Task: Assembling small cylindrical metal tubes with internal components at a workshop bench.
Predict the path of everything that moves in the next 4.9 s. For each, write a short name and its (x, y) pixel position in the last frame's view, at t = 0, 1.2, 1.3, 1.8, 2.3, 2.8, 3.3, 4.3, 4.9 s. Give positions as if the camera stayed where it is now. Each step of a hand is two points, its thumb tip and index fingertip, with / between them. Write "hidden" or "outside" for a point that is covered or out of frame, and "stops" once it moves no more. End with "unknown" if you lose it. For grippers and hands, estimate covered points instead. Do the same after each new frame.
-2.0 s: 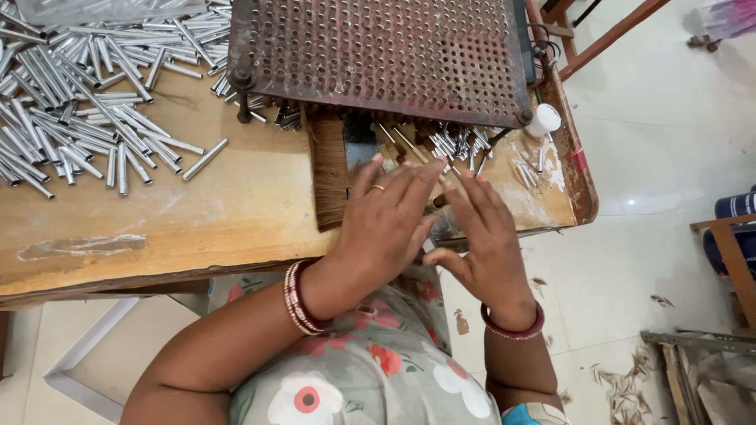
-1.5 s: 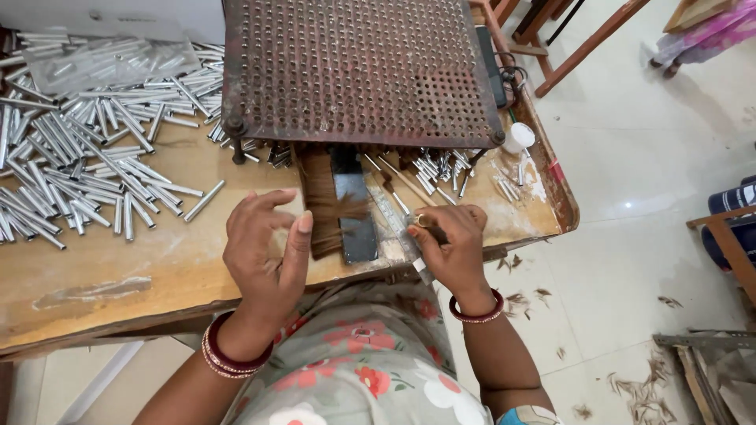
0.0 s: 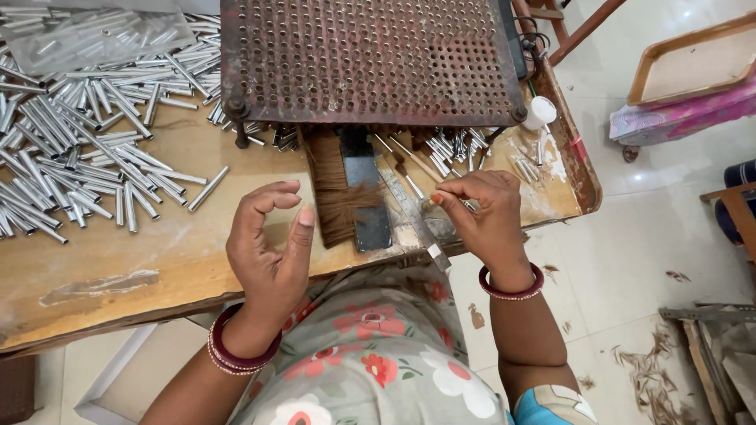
small silver metal tube: hidden hidden hidden hidden (140, 15) (220, 67) (412, 279) (403, 275) (396, 272)
small tuft of brown bristles: (435, 201) (431, 246) (431, 246) (468, 230) (471, 233) (455, 243) (429, 273) (417, 274) (413, 272)
left hand: (307, 210)/(292, 201) (419, 249)/(414, 261) (417, 252)/(409, 257) (172, 95)/(178, 95) (139, 29)/(130, 29) (224, 84)/(239, 62) (406, 289)/(409, 274) (393, 277)/(395, 264) (393, 278)/(392, 265)
right hand: (435, 194)/(442, 191) (420, 255)/(431, 246) (427, 247)/(435, 243) (476, 239)/(481, 227) (480, 240)/(483, 228) (460, 246)/(464, 233) (439, 260)/(438, 248) (409, 282)/(419, 262) (429, 335)/(431, 242)

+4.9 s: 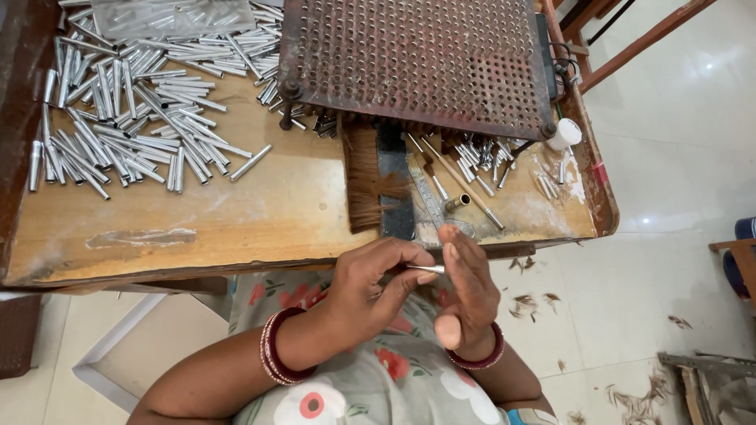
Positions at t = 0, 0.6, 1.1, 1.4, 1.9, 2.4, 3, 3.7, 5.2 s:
metal-tipped wooden stick: (462, 183) (462, 183) (495, 192) (438, 261) (438, 246) (456, 179) stops
small silver metal tube: (426, 268) (419, 262) (369, 213) (372, 207) (373, 211) (428, 272) (431, 285) (441, 285) hidden
small tuft of brown bristles: (444, 269) hidden hidden hidden (354, 201) (419, 267) (417, 275) (427, 280) hidden
left hand: (423, 274)/(424, 262) (422, 272)/(425, 261) (371, 224)/(373, 221) (373, 214)/(376, 211) (377, 219)/(375, 224) (432, 283)/(431, 272) (412, 261)/(417, 269) (441, 295)/(442, 270) (361, 241)/(370, 173)
right hand: (456, 331)/(465, 243) (443, 275)/(446, 260) (511, 219)/(518, 217) (478, 285)/(490, 280) (476, 255)/(486, 249) (433, 285)/(442, 268) (433, 294)/(447, 280) (448, 292)/(465, 283) (451, 230)/(465, 209)

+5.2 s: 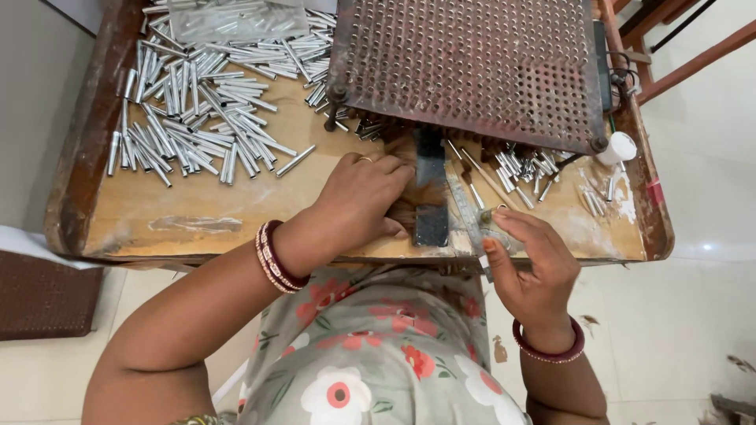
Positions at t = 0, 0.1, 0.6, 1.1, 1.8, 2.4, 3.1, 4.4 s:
large stack of brown bristles: (402, 189) (407, 194) (404, 185) (402, 194) (408, 201) (403, 192) (400, 201) (433, 203)
left hand: (395, 240)/(409, 175) (402, 237)/(415, 153) (406, 239)/(401, 183) (397, 234)/(402, 163) (394, 224)/(386, 160) (367, 205)/(392, 157) (392, 229)/(377, 168) (425, 238)/(409, 165)
right hand: (487, 237)/(502, 217) (454, 235)/(468, 201) (436, 211)/(441, 206) (593, 317)/(614, 291) (493, 232)/(461, 175) (398, 265)/(403, 218) (418, 247)/(435, 217) (643, 223)/(650, 214)

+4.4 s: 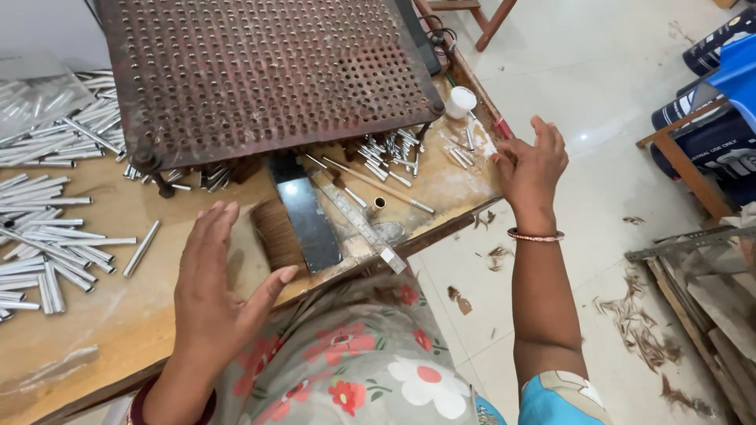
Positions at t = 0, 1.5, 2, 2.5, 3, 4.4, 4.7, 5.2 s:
small brass cup: (377, 205) (377, 205) (377, 205) (377, 205) (377, 205) (347, 214) (361, 213) (349, 214)
small tuft of brown bristles: hidden hidden (272, 266) (295, 283) (329, 274) (356, 206) (369, 205) (364, 205)
large stack of brown bristles: (278, 234) (231, 241) (226, 249) stops
left hand: (287, 271)/(230, 208) (182, 288)/(202, 219) (267, 277)/(257, 267) (273, 292)/(263, 286) (289, 278)/(289, 292) (203, 247)/(199, 260) (199, 244)/(190, 249) (195, 250)/(183, 248)
right hand: (501, 155)/(503, 145) (277, 266)/(276, 258) (283, 261)/(290, 255) (309, 275)/(324, 261) (339, 268)/(345, 261) (345, 222)/(358, 206) (349, 218)/(365, 206) (345, 222)/(362, 211)

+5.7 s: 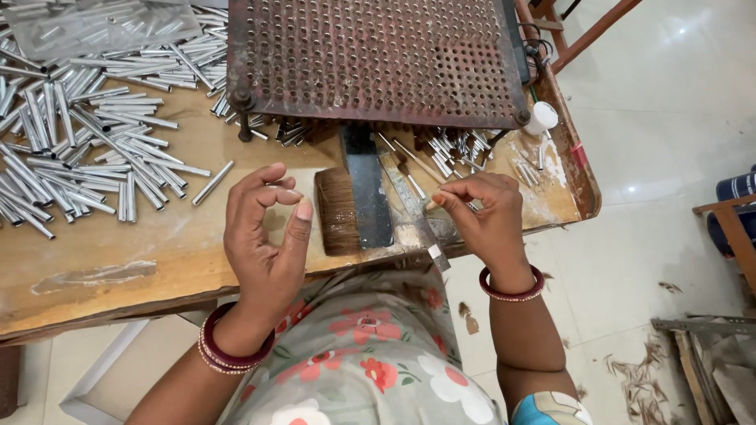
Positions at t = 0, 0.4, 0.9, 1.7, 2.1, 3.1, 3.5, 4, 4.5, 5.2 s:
small silver metal tube: hidden hidden hidden hidden hidden hidden (402, 257) (411, 265) (403, 274) (401, 271)
small tuft of brown bristles: (436, 202) (463, 214) (439, 263) (396, 262) (440, 231) (445, 236) (430, 253) (429, 266) (429, 282) (418, 270)
left hand: (305, 205)/(295, 199) (391, 241)/(387, 210) (424, 261)/(417, 264) (385, 260)/(381, 267) (202, 116)/(207, 107) (136, 79)/(137, 67) (380, 263)/(386, 246) (384, 267)/(393, 253) (378, 277)/(388, 262) (388, 280)/(386, 266)
right hand: (435, 193)/(446, 189) (476, 228)/(466, 225) (451, 280)/(442, 246) (397, 260)/(399, 250) (447, 233)/(451, 223) (448, 232)/(454, 225) (442, 253)/(435, 244) (441, 266)/(436, 257) (409, 293)/(423, 252) (418, 325)/(427, 245)

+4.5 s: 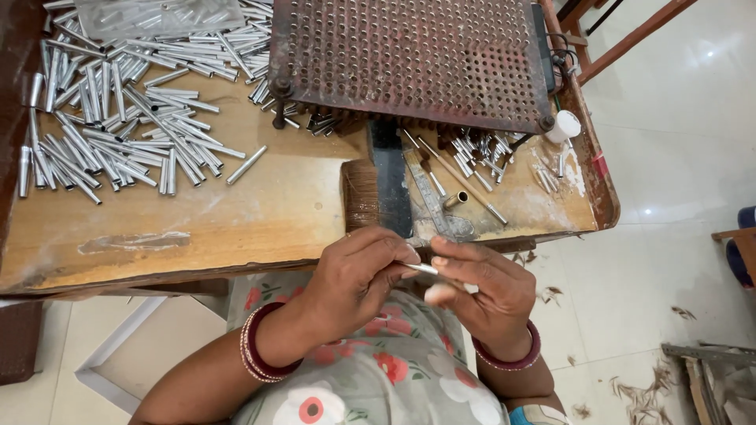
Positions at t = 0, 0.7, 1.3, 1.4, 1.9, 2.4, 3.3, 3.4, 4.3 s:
metal-tipped wooden stick: (462, 181) (462, 181) (462, 181) (462, 181) (491, 184) (427, 251) (464, 184) stops
small silver metal tube: (423, 269) (422, 266) (414, 243) (413, 240) (338, 203) (364, 208) (420, 271) (420, 276) (427, 269)
small tuft of brown bristles: (449, 280) (440, 267) hidden hidden hidden hidden (405, 259) (406, 258) (419, 257)
left hand: (398, 271)/(409, 257) (408, 274)/(407, 261) (396, 252)/(400, 234) (408, 255)/(415, 249) (342, 215)/(341, 211) (363, 217)/(365, 213) (404, 266)/(410, 255) (405, 263)/(408, 258) (420, 281)/(428, 274)
right hand: (428, 289)/(445, 250) (436, 320)/(451, 242) (426, 260)/(436, 247) (425, 259)/(434, 244) (505, 212)/(511, 204) (452, 264)/(459, 254) (422, 284)/(427, 263) (419, 288)/(426, 268) (429, 307)/(441, 290)

